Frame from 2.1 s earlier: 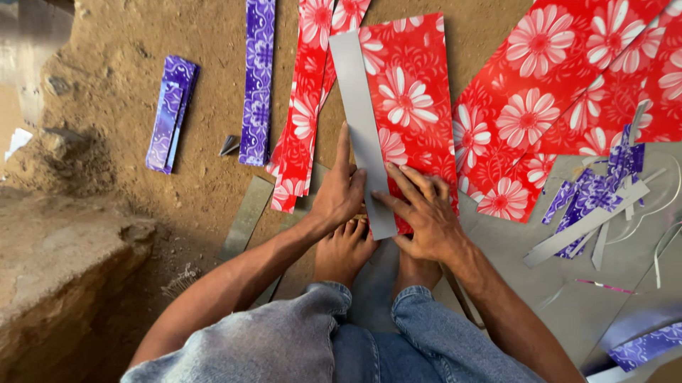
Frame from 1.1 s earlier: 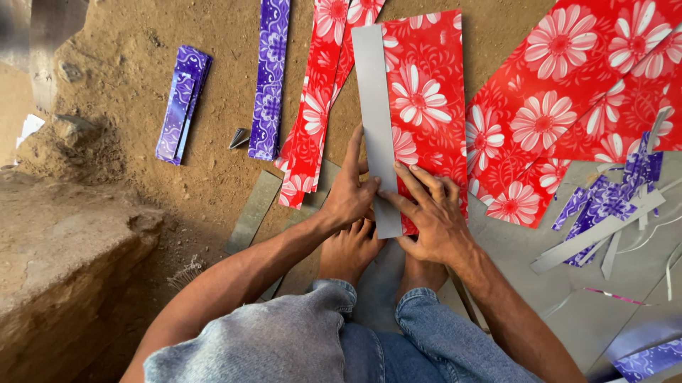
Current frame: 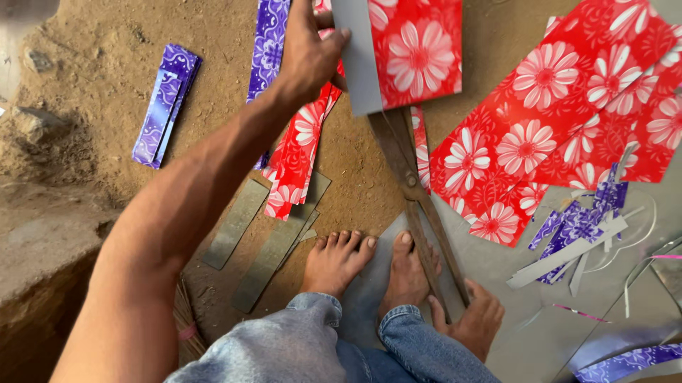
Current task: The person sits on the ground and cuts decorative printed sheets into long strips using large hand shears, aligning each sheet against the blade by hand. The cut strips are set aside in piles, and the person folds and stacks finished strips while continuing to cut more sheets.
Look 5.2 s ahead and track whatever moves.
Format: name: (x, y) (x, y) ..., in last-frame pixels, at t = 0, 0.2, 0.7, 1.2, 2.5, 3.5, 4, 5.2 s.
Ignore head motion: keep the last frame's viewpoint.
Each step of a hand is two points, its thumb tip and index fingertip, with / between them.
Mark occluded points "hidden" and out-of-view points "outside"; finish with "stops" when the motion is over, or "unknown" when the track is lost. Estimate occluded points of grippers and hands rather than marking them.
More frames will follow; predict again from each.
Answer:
grey metal template strip: (355, 37) (361, 28) (368, 38) (389, 62) (383, 65) (391, 112) (398, 127) (396, 70)
red floral sheet: (416, 48) (417, 33) (427, 44) (447, 74) (430, 78) (428, 112) (425, 116) (427, 137)
large iron hand shears: (413, 191) (413, 188) (426, 199) (424, 193) (418, 191) (425, 221) (431, 229) (418, 177)
left hand: (349, 25)/outside outside (361, 4)/(353, 0) (379, 62)/(352, 3) (377, 68)/(350, 9) (397, 160)/(370, 107) (404, 169)/(376, 118) (398, 94)/(369, 41)
right hand: (430, 299)/(468, 279) (429, 295)/(459, 277) (434, 305)/(446, 285) (432, 305)/(431, 302) (426, 292)/(428, 291) (435, 298)/(437, 287) (440, 293)/(442, 284) (446, 273)/(446, 264)

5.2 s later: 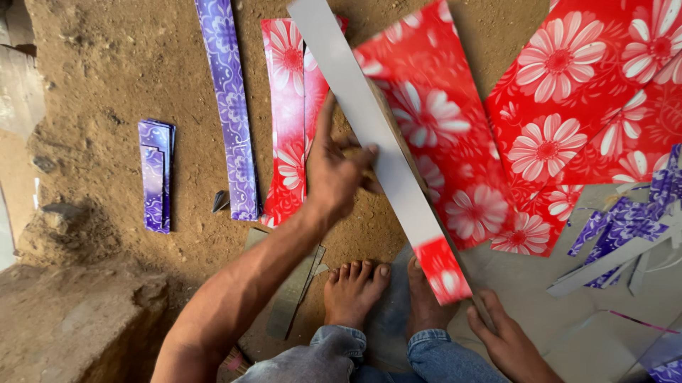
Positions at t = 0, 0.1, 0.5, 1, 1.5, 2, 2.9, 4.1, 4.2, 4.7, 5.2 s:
grey metal template strip: (368, 122) (368, 132) (371, 142) (376, 160) (285, 139) (257, 154) (356, 259) (361, 213) (361, 212) (362, 211) (325, 118)
red floral sheet: (439, 122) (439, 122) (439, 122) (439, 122) (439, 122) (448, 138) (458, 128) (401, 156) (403, 155) (403, 153) (387, 69)
large iron hand shears: (428, 202) (429, 209) (424, 206) (423, 211) (400, 231) outside outside outside outside outside (426, 234)
red floral strip: (439, 266) (444, 278) (440, 282) (450, 305) (291, 282) (278, 241) stops
left hand: (375, 152)/(332, 95) (379, 161)/(335, 106) (375, 166)/(330, 115) (380, 181)/(335, 130) (277, 164)/(262, 123) (287, 194)/(264, 171) (381, 291)/(347, 236) (372, 265)/(338, 219) (374, 264)/(339, 218) (370, 260)/(343, 212) (299, 93)/(282, 69)
right hand: (470, 312)/(472, 295) (469, 312)/(471, 292) (462, 305)/(476, 309) (462, 305)/(467, 303) (449, 330)/(475, 322) (485, 217)/(514, 202) (505, 223)/(536, 204) (394, 325)/(384, 290) (395, 325)/(385, 289) (394, 324)/(386, 289) (453, 350)/(454, 338)

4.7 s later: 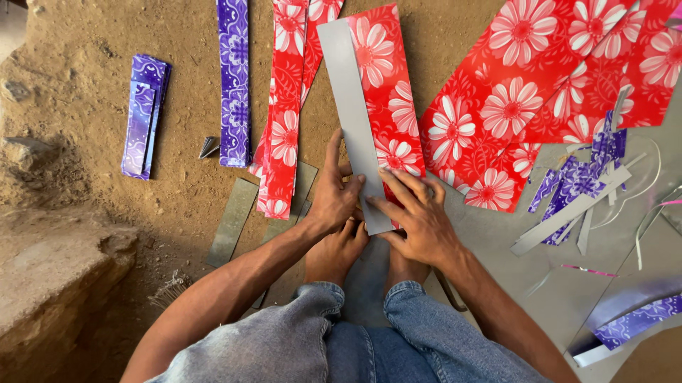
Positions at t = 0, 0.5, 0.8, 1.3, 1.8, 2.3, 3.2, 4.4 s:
grey metal template strip: (356, 126) (327, 24) (330, 15) (348, 33) (345, 28) (351, 44) (363, 85) (356, 47)
red floral sheet: (388, 106) (378, 22) (378, 14) (400, 41) (394, 37) (394, 68) (393, 81) (402, 109)
large iron hand shears: (448, 289) (409, 169) (412, 159) (409, 160) (407, 165) (404, 169) (412, 203) (408, 185)
left hand: (361, 175)/(338, 128) outside outside (338, 29)/outside (339, 34)/outside (358, 91)/(323, 35) (372, 135)/(338, 88) (354, 78)/(325, 33)
right hand: (379, 239)/(375, 201) (431, 276)/(431, 270) (444, 288)/(450, 271) (436, 283)/(435, 277) (432, 275)/(438, 287) (433, 283)/(434, 269) (429, 277)/(436, 287) (433, 270)/(436, 280)

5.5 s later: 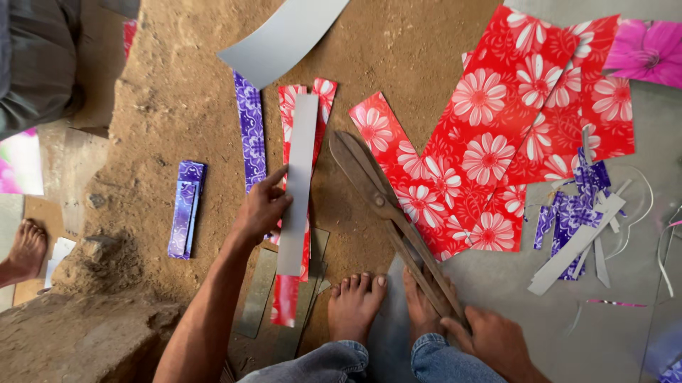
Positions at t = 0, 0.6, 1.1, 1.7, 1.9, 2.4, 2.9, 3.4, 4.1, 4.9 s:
grey metal template strip: (298, 184) (297, 185) (297, 185) (297, 185) (294, 181) (290, 181) (365, 228) (356, 204) (358, 209) (392, 217)
red floral sheet: (410, 176) (410, 176) (401, 164) (401, 168) (419, 173) (441, 172) (386, 218) (382, 191) (384, 193) (425, 207)
left hand: (288, 197)/(283, 166) (232, 74)/(252, 89) outside (319, 158)/(318, 149) (303, 200)/(296, 188) (304, 223)/(274, 196) (390, 259)/(351, 217) (367, 233)/(338, 201) (375, 246)/(346, 207) (398, 259)/(375, 216)
right hand: (446, 323)/(469, 322) (424, 229)/(448, 187) (423, 227)/(446, 189) (427, 219)/(450, 193) (450, 210)/(458, 200) (461, 220)/(457, 212) (400, 265)/(393, 251) (398, 294)/(394, 246) (397, 295)/(394, 251) (410, 243)/(409, 235)

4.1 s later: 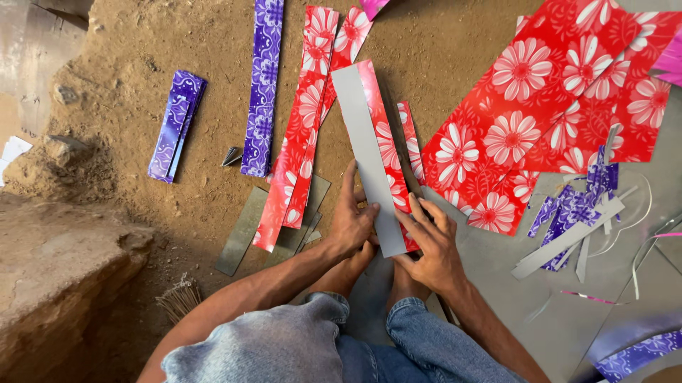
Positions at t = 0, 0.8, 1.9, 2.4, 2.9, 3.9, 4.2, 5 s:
grey metal template strip: (369, 161) (405, 175) (401, 180) (343, 65) (358, 52) (374, 67) (371, 62) (369, 86)
red floral sheet: (388, 154) (428, 175) (424, 179) (371, 67) (382, 50) (399, 67) (396, 65) (393, 79)
large iron hand shears: (405, 165) (405, 165) (405, 165) (403, 171) (424, 183) (419, 180) (416, 182) (413, 192)
left hand: (377, 203)/(353, 158) (399, 219)/(385, 171) (394, 232)/(377, 187) (334, 66)/(301, 13) (345, 32)/(334, 10) (365, 67)/(334, 16) (363, 70)/(334, 23) (376, 120)/(347, 77)
right hand: (389, 255)/(398, 210) (416, 205)/(416, 198) (412, 211)/(412, 208) (430, 287)/(443, 283) (449, 308)/(452, 297) (447, 309)/(451, 299) (437, 300)/(441, 311) (436, 304)/(444, 316)

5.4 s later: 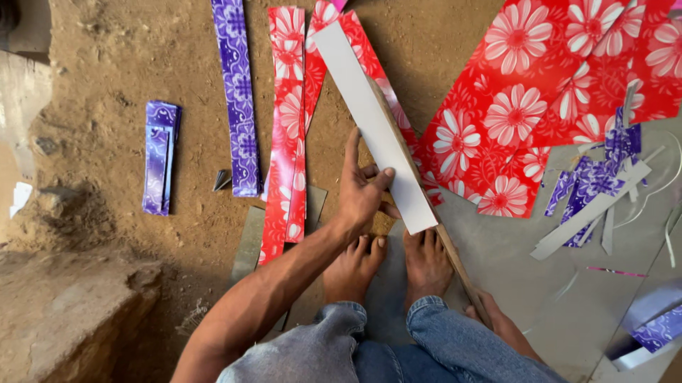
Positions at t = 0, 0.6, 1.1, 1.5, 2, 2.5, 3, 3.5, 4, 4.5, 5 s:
grey metal template strip: (374, 128) (393, 158) (369, 114) (368, 109) (375, 146) (293, 107) (311, 118) stops
red floral sheet: (392, 109) (405, 129) (400, 120) (400, 120) (400, 120) (400, 120) (399, 139) (399, 138) (406, 138) (522, 145) (581, 174)
large iron hand shears: (439, 226) (446, 240) (432, 212) (430, 198) (423, 211) (395, 172) stops
red floral strip: hidden hidden (428, 237) (432, 231) (424, 268) (283, 227) stops
curved magenta floral sheet with grey back: (339, 4) (339, 4) (339, 4) (339, 4) (339, 4) (339, 4) (339, 4) (339, 4) (339, 4) outside (405, 92)
left hand: (392, 172)/(357, 130) (405, 198)/(372, 154) (376, 138)/(335, 97) (375, 132)/(331, 93) (375, 162)/(341, 115) (283, 134)/(273, 90) (390, 264)/(407, 241) (365, 261)/(375, 241) outside outside (413, 212)/(418, 215)
right hand: (467, 312)/(468, 294) (465, 298)/(472, 276) (460, 302)/(468, 301) (467, 286)/(475, 281) (456, 290)/(469, 301) (463, 270)/(476, 267) (438, 207)/(445, 191) (432, 206)/(442, 189) (436, 206)/(442, 191) (529, 208)/(534, 194) (449, 209)/(437, 203)

